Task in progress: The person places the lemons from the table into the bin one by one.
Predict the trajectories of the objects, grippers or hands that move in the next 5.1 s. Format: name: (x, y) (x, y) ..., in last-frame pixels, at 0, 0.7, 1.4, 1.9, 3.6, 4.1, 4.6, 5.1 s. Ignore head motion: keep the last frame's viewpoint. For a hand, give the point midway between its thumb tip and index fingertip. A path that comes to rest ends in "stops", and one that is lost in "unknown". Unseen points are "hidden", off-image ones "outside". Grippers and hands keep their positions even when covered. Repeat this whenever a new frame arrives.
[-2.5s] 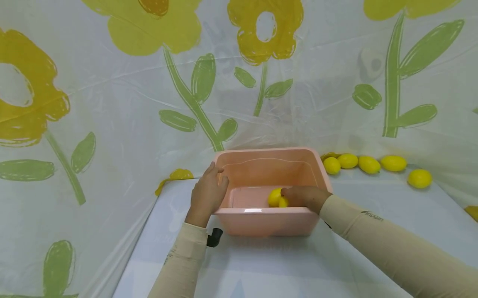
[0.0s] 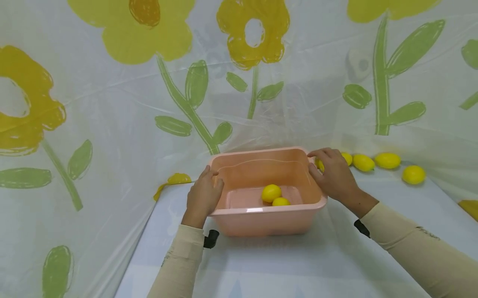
yellow lemon: (414, 175) (414, 175) (414, 175) (414, 175) hidden hidden hidden (405, 182)
right hand: (308, 162) (357, 166) (397, 173) (408, 178) unknown

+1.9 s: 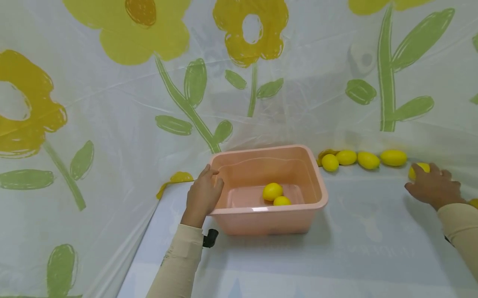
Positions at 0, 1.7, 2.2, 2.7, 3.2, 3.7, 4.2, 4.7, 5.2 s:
yellow lemon: (419, 171) hidden hidden hidden (410, 180) (409, 185) (408, 188) (400, 187) (392, 188)

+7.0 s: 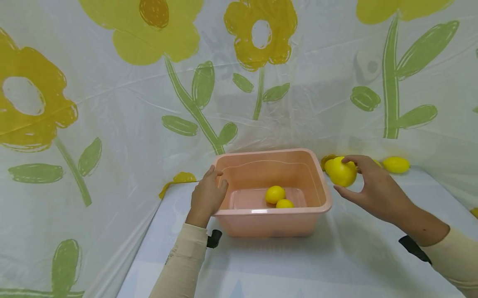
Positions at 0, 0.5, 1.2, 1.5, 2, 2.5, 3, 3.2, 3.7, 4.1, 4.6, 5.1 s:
yellow lemon: (285, 206) (285, 206) (285, 206) (285, 206) (285, 206) (285, 206) (285, 206) (285, 206) (285, 206) (279, 207) (277, 207) (274, 207)
yellow lemon: (343, 172) (324, 173) (301, 177) (293, 178) (281, 178) (279, 181) (282, 190) (283, 191) (285, 191) (286, 196) (288, 199) (289, 202)
right hand: (340, 177) (320, 177) (296, 180) (286, 181) (275, 181) (276, 184) (278, 194) (279, 196) (281, 196) (284, 200) unknown

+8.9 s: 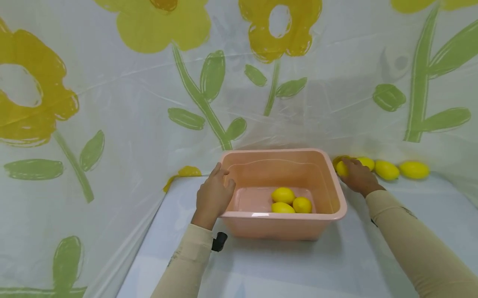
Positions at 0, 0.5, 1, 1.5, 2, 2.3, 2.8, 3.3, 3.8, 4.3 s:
yellow lemon: (344, 169) (343, 170) (348, 182) (355, 184) (359, 187) (363, 183) (349, 175) (321, 175) (300, 175) (293, 181)
right hand: (341, 168) (340, 172) (341, 184) (347, 183) (351, 184) (352, 179) (337, 169) (308, 170) (293, 174) (286, 181)

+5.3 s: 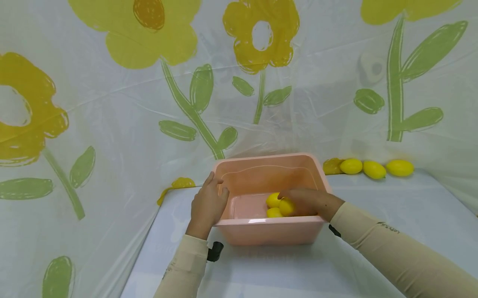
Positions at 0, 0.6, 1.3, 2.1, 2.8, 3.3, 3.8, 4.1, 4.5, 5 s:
right hand: (280, 209) (283, 210) (284, 207) (283, 179) (332, 161) (343, 168) stops

